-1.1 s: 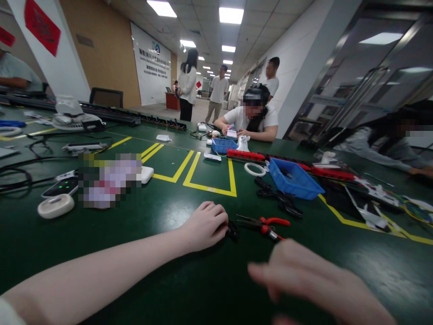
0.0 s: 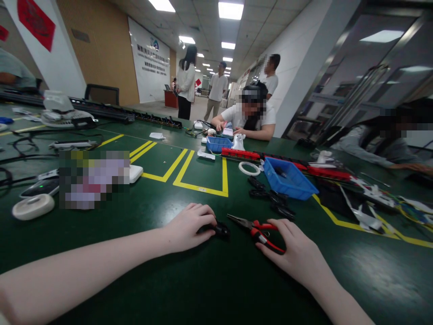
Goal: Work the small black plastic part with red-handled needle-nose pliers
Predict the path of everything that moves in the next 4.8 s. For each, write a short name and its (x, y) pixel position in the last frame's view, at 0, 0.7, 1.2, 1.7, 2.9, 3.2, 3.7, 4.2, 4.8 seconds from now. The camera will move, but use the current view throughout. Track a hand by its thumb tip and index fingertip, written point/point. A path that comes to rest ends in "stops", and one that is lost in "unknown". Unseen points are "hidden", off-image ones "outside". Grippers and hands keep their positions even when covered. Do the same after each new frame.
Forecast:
red-handled needle-nose pliers: (257, 230) (252, 241) stops
right hand: (262, 242)/(265, 222) (258, 251)/(259, 228) (258, 251)/(257, 229) (258, 254)/(258, 233) (259, 248)/(259, 230) (262, 246)/(261, 229) (259, 248)/(260, 230) stops

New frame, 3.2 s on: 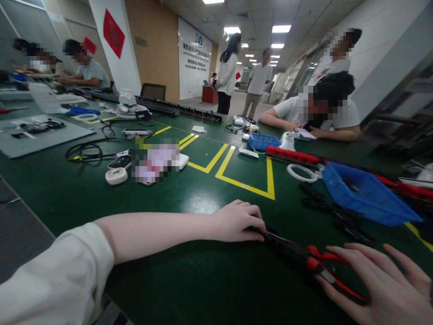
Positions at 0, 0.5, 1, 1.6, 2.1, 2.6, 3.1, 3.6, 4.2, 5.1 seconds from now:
right hand: (326, 270)/(328, 250) (322, 272)/(326, 251) (323, 273)/(329, 253) (322, 274)/(329, 253) (322, 273)/(328, 254) (324, 274)/(328, 253) (324, 275)/(328, 254) (324, 273)/(330, 251) (319, 276)/(325, 252) (317, 276)/(323, 251)

